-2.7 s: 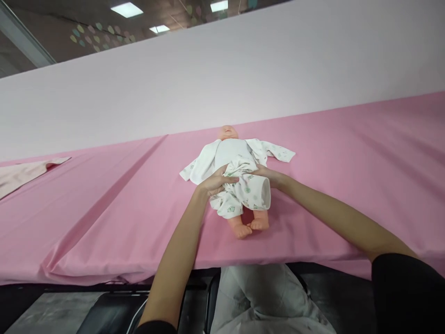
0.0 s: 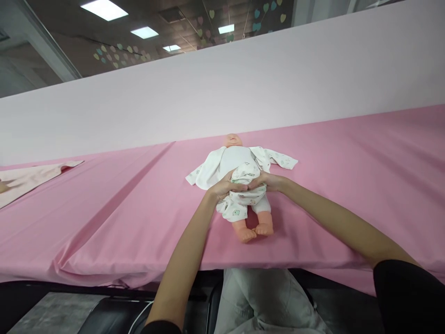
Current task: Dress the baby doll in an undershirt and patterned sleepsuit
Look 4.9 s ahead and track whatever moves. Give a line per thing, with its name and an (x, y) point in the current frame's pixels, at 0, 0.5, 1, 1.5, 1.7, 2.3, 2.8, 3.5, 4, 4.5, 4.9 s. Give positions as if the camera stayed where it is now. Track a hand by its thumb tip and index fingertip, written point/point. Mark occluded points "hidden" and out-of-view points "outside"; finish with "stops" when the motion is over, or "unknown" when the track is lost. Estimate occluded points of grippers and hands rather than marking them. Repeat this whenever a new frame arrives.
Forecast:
patterned sleepsuit pants: (241, 191) (242, 193) (238, 191) (240, 193) (240, 192) (236, 191) (247, 195) (248, 183) (248, 183) (244, 188) (247, 189)
left hand: (248, 189)/(248, 172) (249, 184)/(246, 176) (243, 179)/(237, 178) (242, 177)/(236, 178) (242, 176)/(235, 178) (242, 175)/(242, 172) (245, 207)/(254, 189) (252, 163)/(270, 152) (248, 162)/(254, 165) (244, 169)/(245, 172) (239, 170)/(247, 172)

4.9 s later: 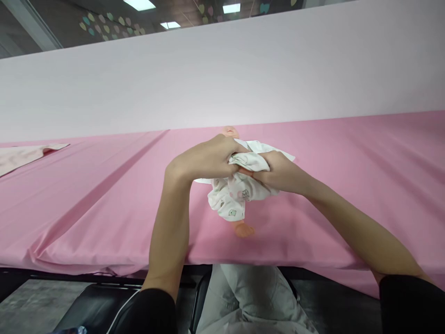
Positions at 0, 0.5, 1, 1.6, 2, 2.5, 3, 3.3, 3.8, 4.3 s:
patterned sleepsuit pants: (238, 186) (237, 186) (239, 187) (239, 187) (240, 189) (240, 189) (250, 189) (253, 192) (251, 194) (246, 190)
left hand: (232, 165)/(240, 168) (238, 166)/(252, 153) (241, 172)/(260, 155) (236, 177)/(258, 155) (235, 189)/(263, 157) (238, 180)/(254, 168) (238, 181)/(252, 166) (244, 181)/(261, 159) (238, 164)/(241, 167) (224, 161)/(213, 160)
right hand: (245, 172)/(249, 176) (246, 170)/(248, 172) (248, 186)/(238, 173) (246, 180)/(230, 158) (257, 183)/(240, 164) (263, 182)/(251, 170) (270, 190)/(257, 183) (264, 163)/(256, 168) (256, 160)/(264, 165) (251, 159)/(255, 161)

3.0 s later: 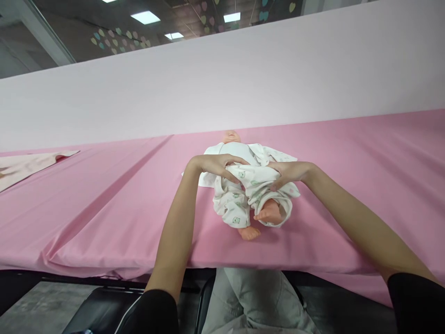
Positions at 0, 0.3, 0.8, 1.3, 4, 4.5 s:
patterned sleepsuit pants: (252, 192) (253, 195) (251, 197) (245, 193) (239, 186) (239, 183)
left hand: (240, 184)/(253, 169) (245, 184)/(262, 162) (239, 167)/(242, 170) (226, 164)/(215, 163) (214, 158)/(215, 162) (213, 152)/(214, 155)
right hand: (271, 193)/(258, 185) (265, 166)/(258, 171) (257, 163)/(265, 168) (253, 161)/(256, 164) (254, 152)/(251, 155) (252, 150)/(254, 155)

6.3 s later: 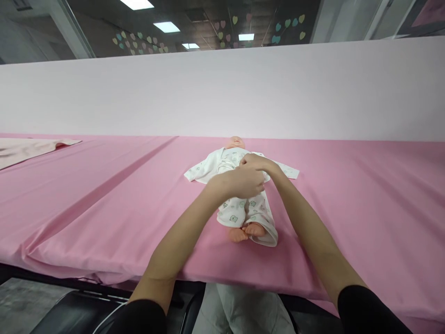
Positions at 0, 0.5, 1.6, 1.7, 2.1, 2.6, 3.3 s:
white long-sleeved sleepsuit top: (236, 158) (238, 160) (239, 160) (239, 159) (239, 161) (235, 162) (241, 167)
left hand: (252, 188)/(247, 198) (208, 178)/(204, 178) (252, 171)/(250, 172) (252, 172)/(250, 172) (253, 176)/(253, 176) (254, 190)/(258, 193) (236, 154)/(237, 158)
right hand: (242, 172)/(248, 171) (263, 171)/(266, 171) (267, 168)/(271, 168) (269, 171)/(271, 169) (263, 151)/(262, 146) (241, 175)/(237, 174) (246, 175)/(240, 177)

